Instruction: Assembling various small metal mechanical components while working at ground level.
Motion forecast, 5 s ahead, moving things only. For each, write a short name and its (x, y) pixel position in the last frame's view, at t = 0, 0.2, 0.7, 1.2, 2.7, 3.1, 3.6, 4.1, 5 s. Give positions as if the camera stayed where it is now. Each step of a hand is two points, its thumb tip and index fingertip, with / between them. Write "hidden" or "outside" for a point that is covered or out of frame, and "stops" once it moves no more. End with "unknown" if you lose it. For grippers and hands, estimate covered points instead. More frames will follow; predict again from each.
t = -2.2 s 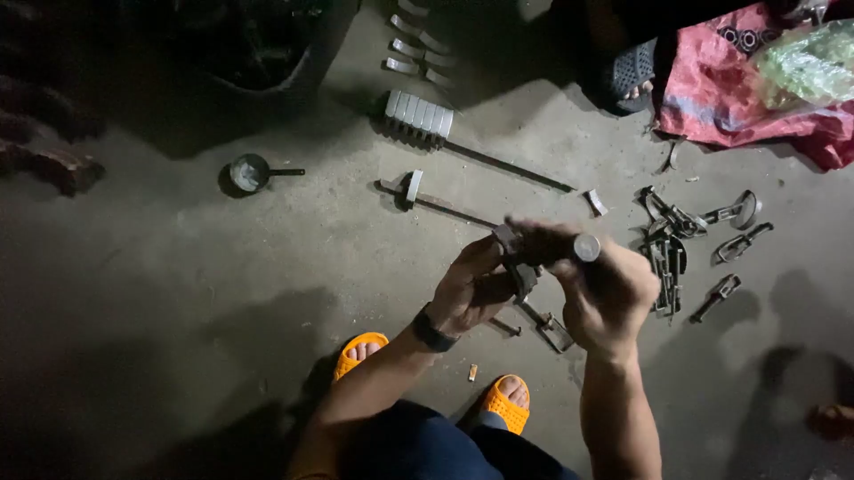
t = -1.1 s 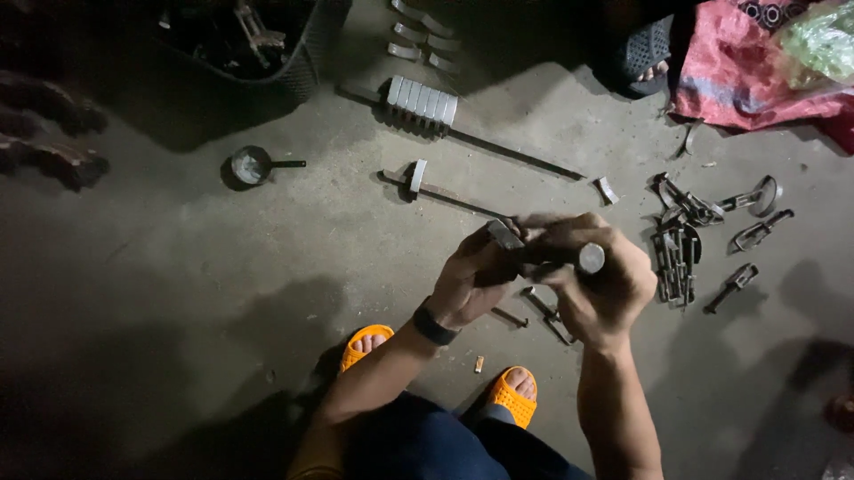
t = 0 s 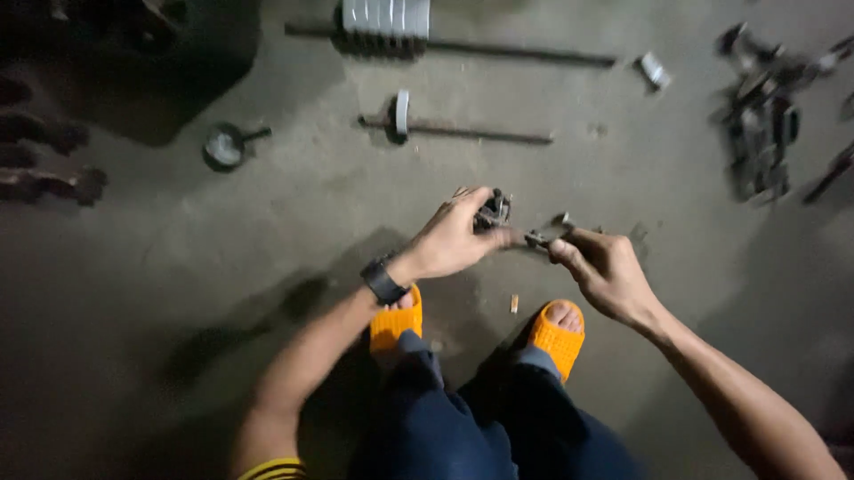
screw clamp with brake shoe: (510, 227) (499, 252) (499, 263) (495, 269) (496, 270) (501, 266) (504, 265) (516, 263) (517, 272)
left hand: (515, 236)/(500, 215) (479, 270)/(480, 238) (482, 277)/(479, 246) (478, 279)/(472, 245) (476, 281)/(476, 247) (487, 278)/(487, 248) (494, 273)/(492, 247) (496, 268)/(504, 237) (495, 278)/(510, 237)
right hand: (555, 243)/(558, 263) (530, 266)/(540, 294) (526, 283)/(533, 279) (525, 281)/(536, 282) (524, 289)/(532, 286) (535, 284)/(540, 279) (538, 280)/(544, 275) (545, 267)/(565, 298) (540, 279)/(551, 310)

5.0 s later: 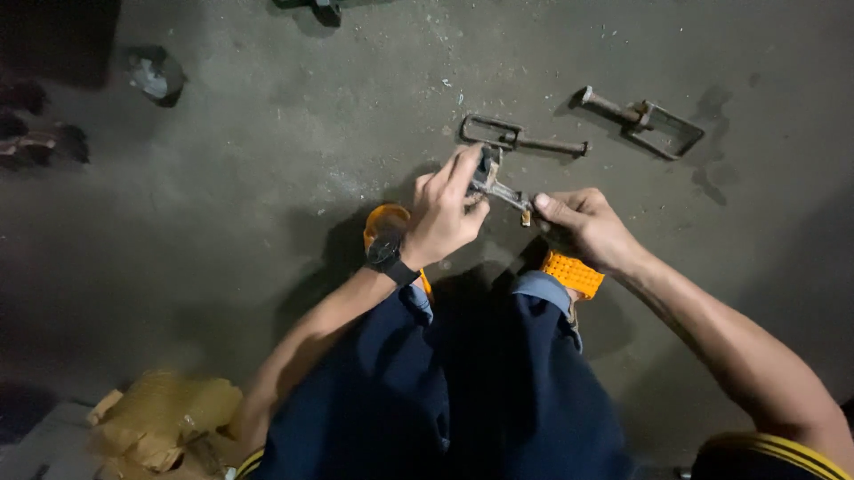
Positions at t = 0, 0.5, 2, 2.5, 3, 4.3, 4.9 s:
screw clamp with brake shoe: (503, 191) (505, 191) (429, 226) (441, 231) (443, 218) (430, 191) (454, 188)
large wide-frame screw clamp: (642, 120) (642, 120) (753, 363) (581, 218) (832, 313) (763, 375) (531, 219)
left hand: (479, 198)/(487, 145) (485, 198)/(492, 146) (439, 180)/(473, 184) (453, 186)/(483, 192) (448, 191)/(476, 172) (427, 158)/(443, 160) (452, 157)/(455, 178)
right hand: (533, 197)/(548, 237) (528, 209)/(536, 230) (619, 300)/(623, 220) (626, 219)/(601, 200) (786, 325)/(808, 308) (680, 353)/(718, 343) (543, 245)/(545, 224)

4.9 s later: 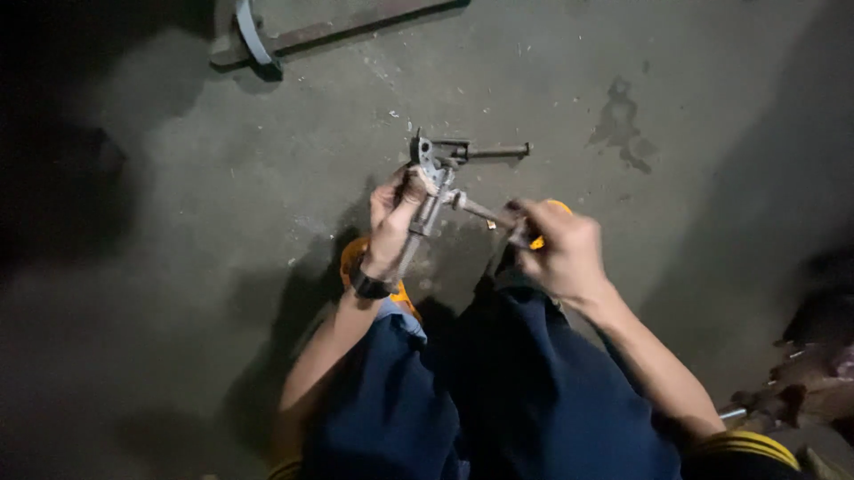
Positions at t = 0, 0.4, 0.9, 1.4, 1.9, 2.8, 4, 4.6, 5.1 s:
screw clamp with brake shoe: (430, 203) (428, 204) (434, 189) (458, 187) (457, 177) (370, 231) (417, 206) (413, 217) (461, 230)
large wide-frame screw clamp: (499, 219) (493, 223) (596, 125) stops
narrow screw clamp: (472, 151) (472, 151) (472, 151) (472, 151) (472, 151) (443, 148) (475, 216) (535, 160) (485, 284)
left hand: (422, 174)/(428, 194) (418, 174)/(427, 169) (446, 176)/(422, 160) (440, 199)/(437, 159) (435, 211)/(399, 140) (390, 226)/(366, 228) (436, 209)/(427, 210) (427, 213)/(403, 212) (444, 241)/(446, 231)
right hand: (519, 237)/(517, 217) (513, 237)/(506, 216) (481, 207)/(487, 195) (483, 220)/(482, 233) (491, 205)/(495, 232) (460, 158)/(466, 125) (479, 243)/(463, 201) (514, 185)/(502, 161) (476, 314)/(432, 304)

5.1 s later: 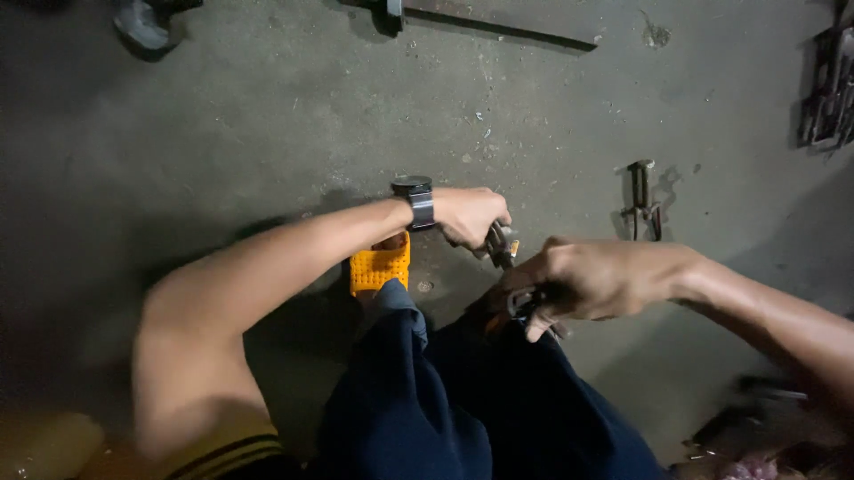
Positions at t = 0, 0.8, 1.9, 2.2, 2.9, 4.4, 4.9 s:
screw clamp with brake shoe: (499, 244) (524, 196) (518, 177) (520, 176) (514, 159) (390, 113) (296, 71)
narrow screw clamp: (531, 301) (573, 261) (620, 268) (688, 248) hidden (502, 177) (510, 179)
left hand: (479, 249)/(484, 241) (500, 189)/(502, 181) (489, 184)/(510, 134) (470, 170)/(496, 122) (495, 194)/(495, 202) (354, 121)/(357, 112) (265, 107)/(257, 92)
right hand: (533, 325)/(486, 302) (553, 298)/(539, 252) (579, 290)/(568, 256) (631, 274)/(637, 233) (525, 211)/(527, 236) (518, 198)/(519, 184) (502, 202)/(504, 189)

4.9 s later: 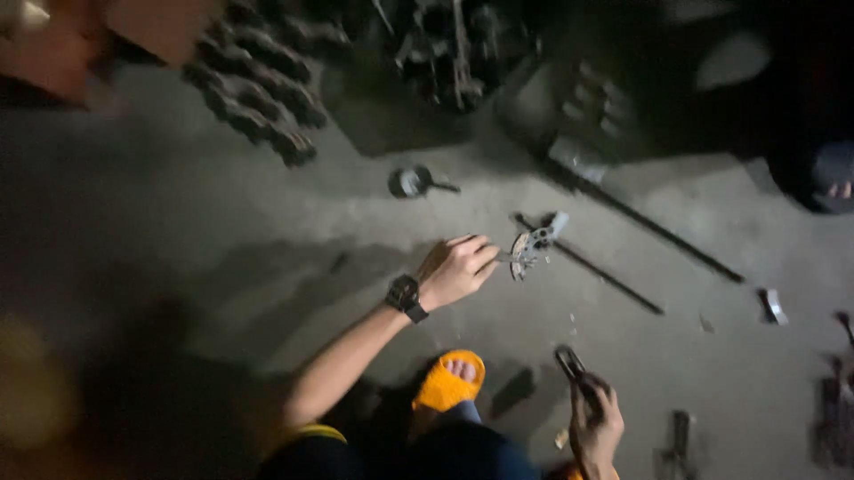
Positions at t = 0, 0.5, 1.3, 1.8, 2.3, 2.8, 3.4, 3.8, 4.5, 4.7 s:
screw clamp with brake shoe: (523, 251) (382, 28) hidden hidden hidden hidden hidden hidden hidden hidden
narrow screw clamp: outside outside outside outside outside outside (669, 402) (600, 352) (469, 240) (572, 232)
curved silver brake shoe: (554, 229) (554, 229) (554, 229) (554, 229) (554, 229) (554, 229) (554, 229) (554, 229) (594, 254) (654, 316)
left hand: (496, 257)/(495, 249) (382, 44)/(379, 47) (414, 73)/(401, 62) unknown
right hand: (576, 388)/(582, 379) (560, 369)/(557, 363) (564, 399)/(562, 390) (572, 411)/(570, 405) outside/(790, 479) outside (678, 385)/(670, 383) (623, 338)/(619, 342) (590, 269)/(594, 275) (650, 340)/(660, 350)

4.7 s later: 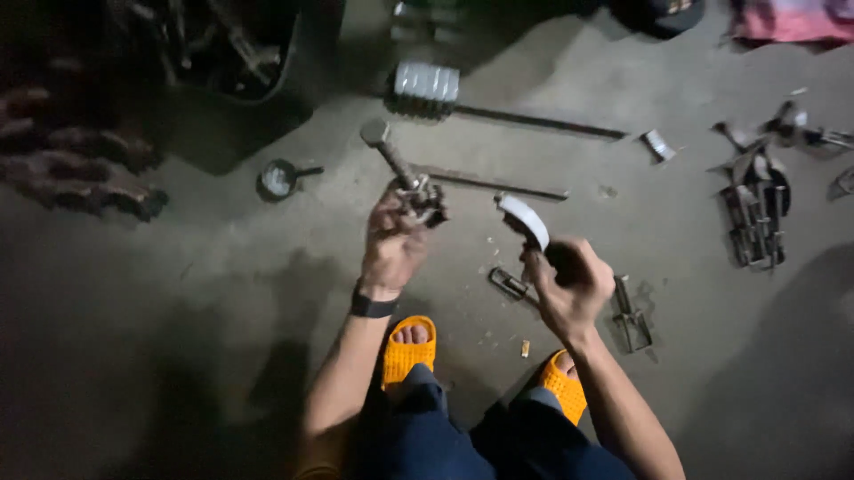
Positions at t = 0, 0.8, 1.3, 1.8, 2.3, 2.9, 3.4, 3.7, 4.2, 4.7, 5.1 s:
narrow screw clamp: (407, 177) (530, 212) (508, 227) (487, 233) (498, 242) (493, 231) (541, 237) (564, 271) (568, 291) (563, 274) (523, 263)
curved silver brake shoe: (526, 220) (492, 222) (484, 221) (466, 229) (475, 237) (467, 225) (495, 231) (500, 243) (505, 254) (521, 256) hidden
small curved brake lining: (658, 145) (658, 145) (658, 145) (661, 145) (652, 143) (611, 191) (550, 261) (522, 256) (518, 262) (522, 268) hidden
left hand: (418, 217)/(416, 178) (491, 210)/(507, 207) (470, 210)/(487, 215) (462, 229)/(472, 216) (464, 234)/(482, 221) (454, 225)/(473, 213) (485, 241)/(500, 214) (506, 267)/(514, 246) (520, 273)/(519, 254) (530, 248)/(533, 256) (484, 245)/(493, 237)
right hand: (525, 247)/(537, 252) (517, 201)/(538, 205) (507, 213)/(513, 200) (653, 152)/(696, 121) (669, 140)/(701, 107) (704, 150)/(705, 145) (566, 286)/(581, 290) (527, 278)/(552, 273) (525, 276)/(529, 283) (550, 278)/(573, 255) (554, 262)/(555, 236)

